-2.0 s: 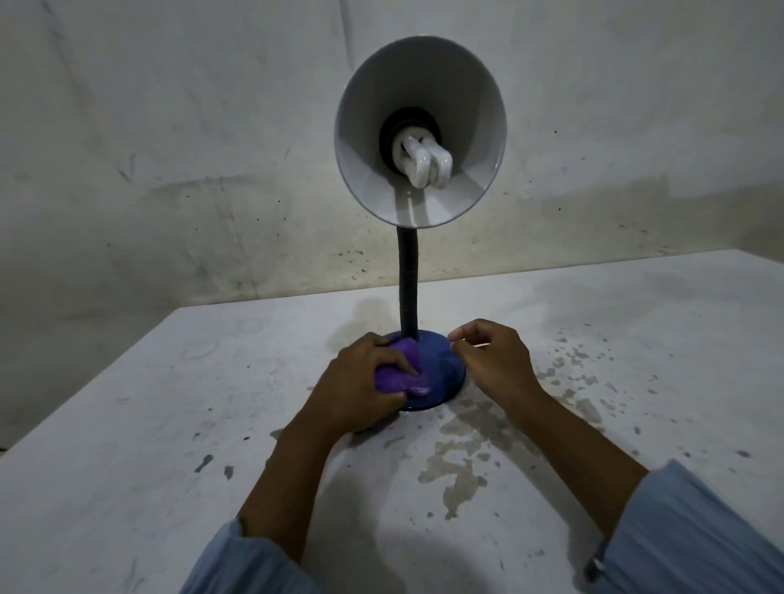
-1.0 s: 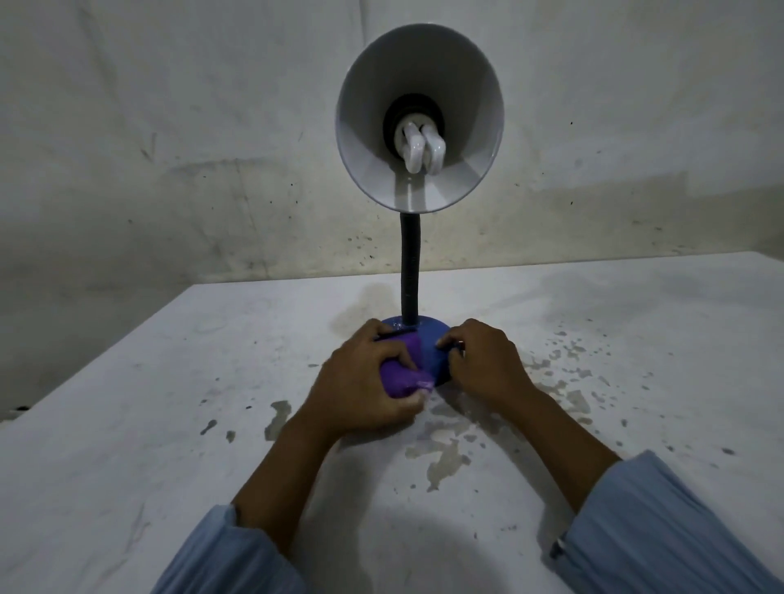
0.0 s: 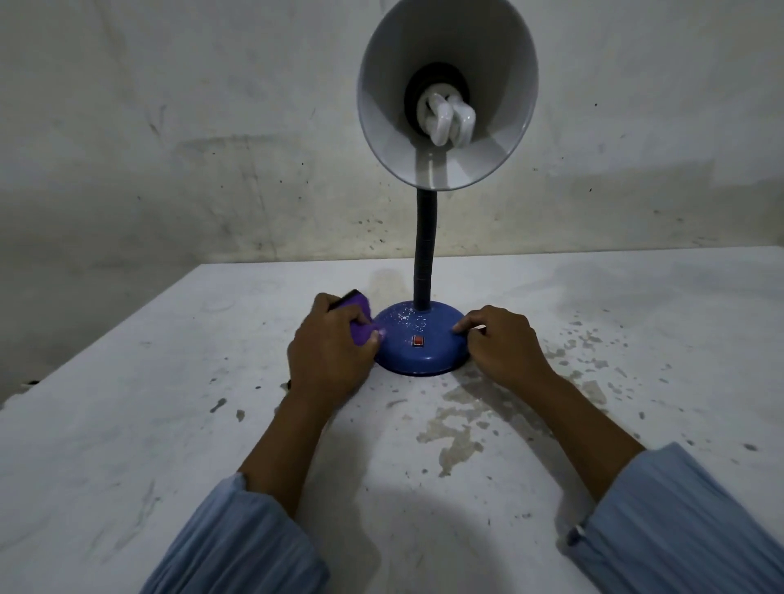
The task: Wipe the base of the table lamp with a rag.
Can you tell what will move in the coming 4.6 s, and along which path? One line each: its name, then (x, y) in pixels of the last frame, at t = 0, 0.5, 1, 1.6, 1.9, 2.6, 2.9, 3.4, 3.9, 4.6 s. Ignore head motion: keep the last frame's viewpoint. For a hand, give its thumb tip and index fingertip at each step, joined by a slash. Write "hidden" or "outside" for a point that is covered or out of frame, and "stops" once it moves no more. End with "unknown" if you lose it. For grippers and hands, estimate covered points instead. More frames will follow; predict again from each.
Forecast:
purple rag with black trim: (356, 318) (361, 309) (358, 307) (376, 308) (371, 309) (362, 317) (357, 325) (367, 364) (394, 330) (407, 339)
left hand: (384, 331)/(362, 317) (384, 318)/(359, 305) (382, 315)/(360, 307) (401, 319)/(380, 302) (391, 320)/(370, 307) (387, 324)/(366, 318) (385, 329)/(363, 320) (395, 356)/(381, 342) (392, 304)/(375, 251) (360, 291)/(350, 268)
right hand: (479, 329)/(455, 330) (475, 329)/(453, 331) (472, 332)/(453, 332) (469, 332)/(452, 331) (468, 336)/(453, 332) (464, 337)/(452, 331) (465, 337)/(452, 331) (464, 337)/(453, 329) (448, 296)/(429, 295) (435, 316)/(444, 298)

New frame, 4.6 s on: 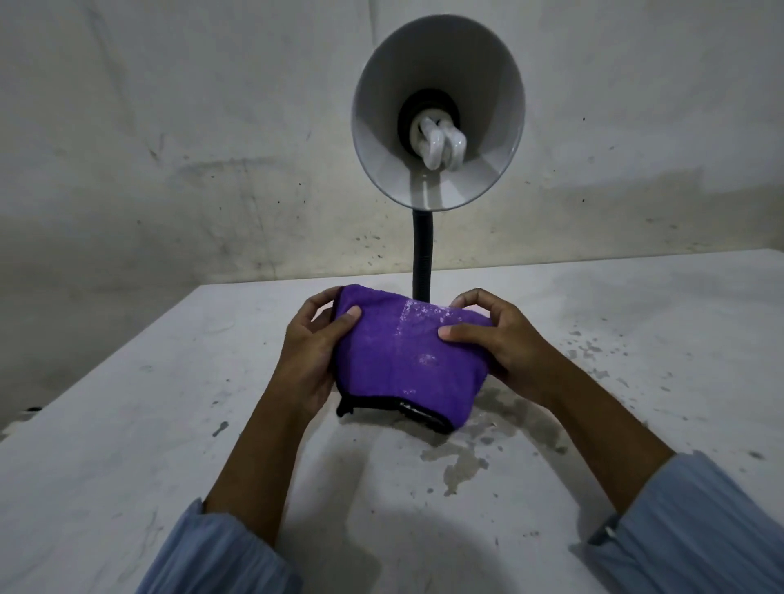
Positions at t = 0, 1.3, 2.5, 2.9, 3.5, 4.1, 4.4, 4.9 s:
purple rag with black trim: (408, 356) (406, 360) (394, 343) (358, 339) (414, 345) (392, 346) (406, 343) (392, 340)
left hand: (360, 309)/(350, 287) (374, 312)/(371, 307) (396, 306)/(398, 297) (376, 331)/(346, 306) (414, 346)/(427, 325) (393, 345)/(394, 330) (408, 345)/(406, 321) (402, 343)/(404, 325)
right hand: (435, 333)/(444, 314) (431, 314)/(438, 306) (401, 345)/(391, 316) (463, 346)/(460, 331) (461, 342)/(457, 336) stops

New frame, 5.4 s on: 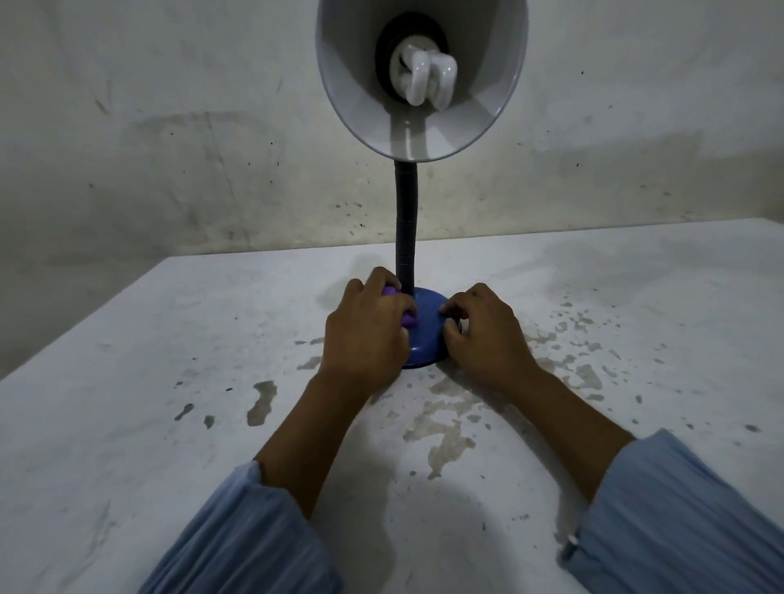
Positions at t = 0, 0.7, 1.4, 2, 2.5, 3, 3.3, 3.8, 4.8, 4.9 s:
purple rag with black trim: (402, 314) (392, 327) (333, 309) (339, 311) (348, 314) (361, 314) (368, 313) (408, 304) (374, 308) (387, 315)
blue gooseneck table lamp: (405, 184) (405, 182) (405, 183) (401, 170) (420, 158) stops
left hand: (411, 325)/(413, 302) (404, 332)/(414, 324) (341, 301)/(341, 292) (348, 303)/(347, 296) (356, 307)/(355, 292) (366, 311)/(368, 281) (376, 311)/(377, 279) (426, 299)/(413, 269) (387, 305)/(370, 285) (403, 309)/(387, 293)
right hand: (449, 316)/(443, 310) (448, 314)/(441, 312) (359, 358)/(432, 270) (359, 353)/(432, 262) (419, 350)/(438, 269) (412, 343)/(450, 259) (425, 337)/(451, 260) (488, 276)/(508, 252) (481, 281)/(500, 258) (480, 282)/(500, 259)

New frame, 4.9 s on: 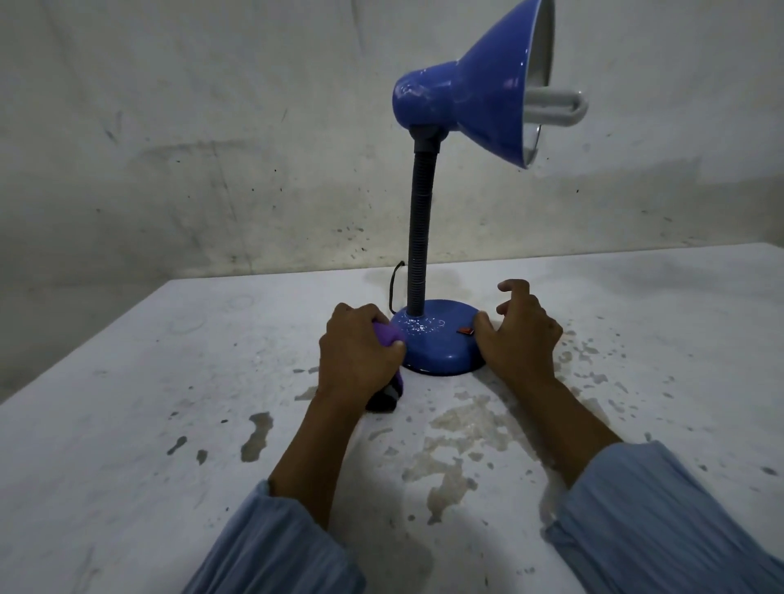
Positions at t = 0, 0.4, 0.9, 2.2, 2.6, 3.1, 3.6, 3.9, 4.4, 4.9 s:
purple rag with black trim: (387, 344) (398, 375) (399, 371) (409, 367) (368, 356) (394, 335) (397, 324) (384, 317) (395, 324) (428, 312)
left hand: (404, 338)/(387, 322) (416, 344)/(393, 336) (412, 343)/(389, 329) (433, 346)/(424, 327) (380, 330)/(367, 320) (425, 319)/(414, 301) (427, 309)/(410, 293) (400, 305)/(385, 289) (404, 292)/(378, 285) (434, 273)/(432, 282)
right hand: (481, 310)/(502, 286) (483, 309)/(502, 287) (482, 309)/(501, 287) (481, 307)/(496, 287) (482, 308)/(495, 288) (481, 303)/(495, 287) (481, 304)/(496, 286) (480, 305)/(495, 287) (488, 300)/(497, 285) (451, 282)/(452, 287)

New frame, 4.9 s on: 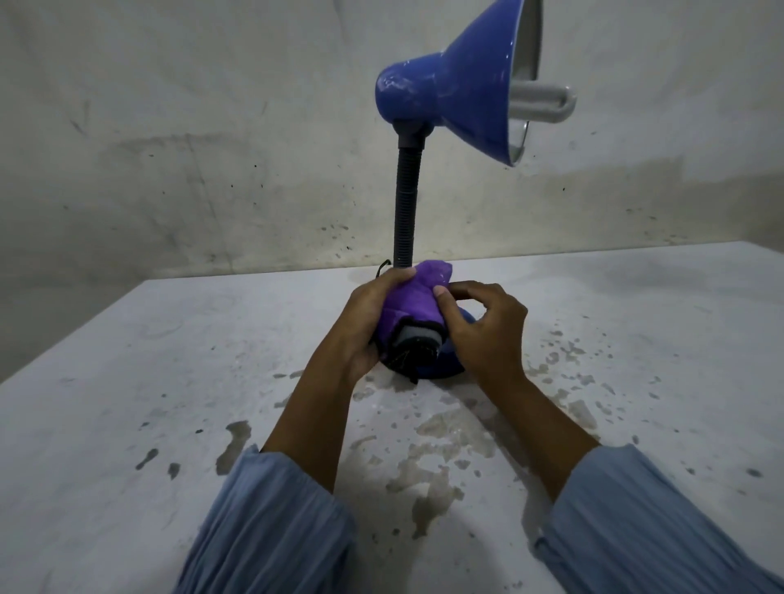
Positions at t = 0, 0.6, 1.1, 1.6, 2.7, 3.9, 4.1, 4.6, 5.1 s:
purple rag with black trim: (414, 315) (438, 304) (472, 312) (462, 322) (436, 343) (432, 333) (444, 327) (389, 348) (385, 342)
left hand: (420, 275)/(418, 284) (434, 281)/(430, 282) (399, 311)/(373, 290) (428, 353)/(374, 288) (345, 307)/(344, 287) (354, 317)/(358, 298) (351, 318)/(357, 300) (341, 312)/(351, 297) (316, 306)/(323, 291)
right hand: (437, 284)/(439, 289) (435, 269)/(444, 268) (460, 279)/(497, 249) (440, 298)/(442, 284) (402, 321)/(404, 310) (393, 330)/(418, 294) (408, 309)/(438, 278) (365, 322)/(384, 303) (363, 311)/(384, 297)

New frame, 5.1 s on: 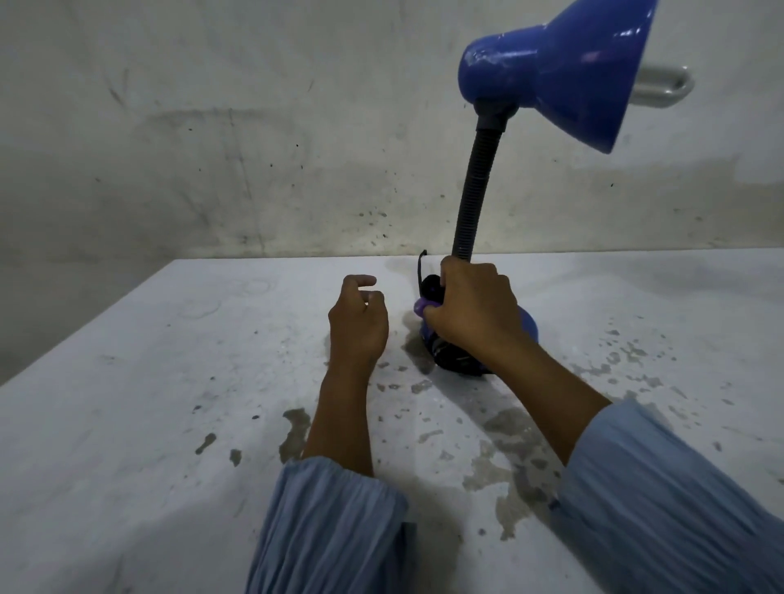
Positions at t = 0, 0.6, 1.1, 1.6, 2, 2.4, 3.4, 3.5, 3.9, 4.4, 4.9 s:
purple rag with black trim: (441, 333) (425, 321) (420, 327) (421, 321) (418, 337) (439, 318) (438, 307) (440, 307) (501, 315) (435, 326) (427, 318)
left hand: (367, 292)/(374, 278) (367, 292)/(374, 278) (378, 295)/(387, 286) (375, 294)/(386, 286) (369, 295)/(381, 285) (376, 295)/(389, 285) (382, 298)/(393, 288) (383, 300)/(394, 288) (398, 307)/(410, 296) (396, 298)/(408, 298) (383, 291)/(389, 283)
right hand: (419, 301)/(442, 286) (408, 301)/(422, 281) (411, 331)/(413, 307) (424, 321)/(418, 300) (405, 317)/(401, 302) (427, 325)/(438, 302) (447, 302)/(434, 292) (450, 309)/(444, 298) (477, 306)/(499, 290) (428, 299)/(438, 291) (419, 286)/(426, 272)

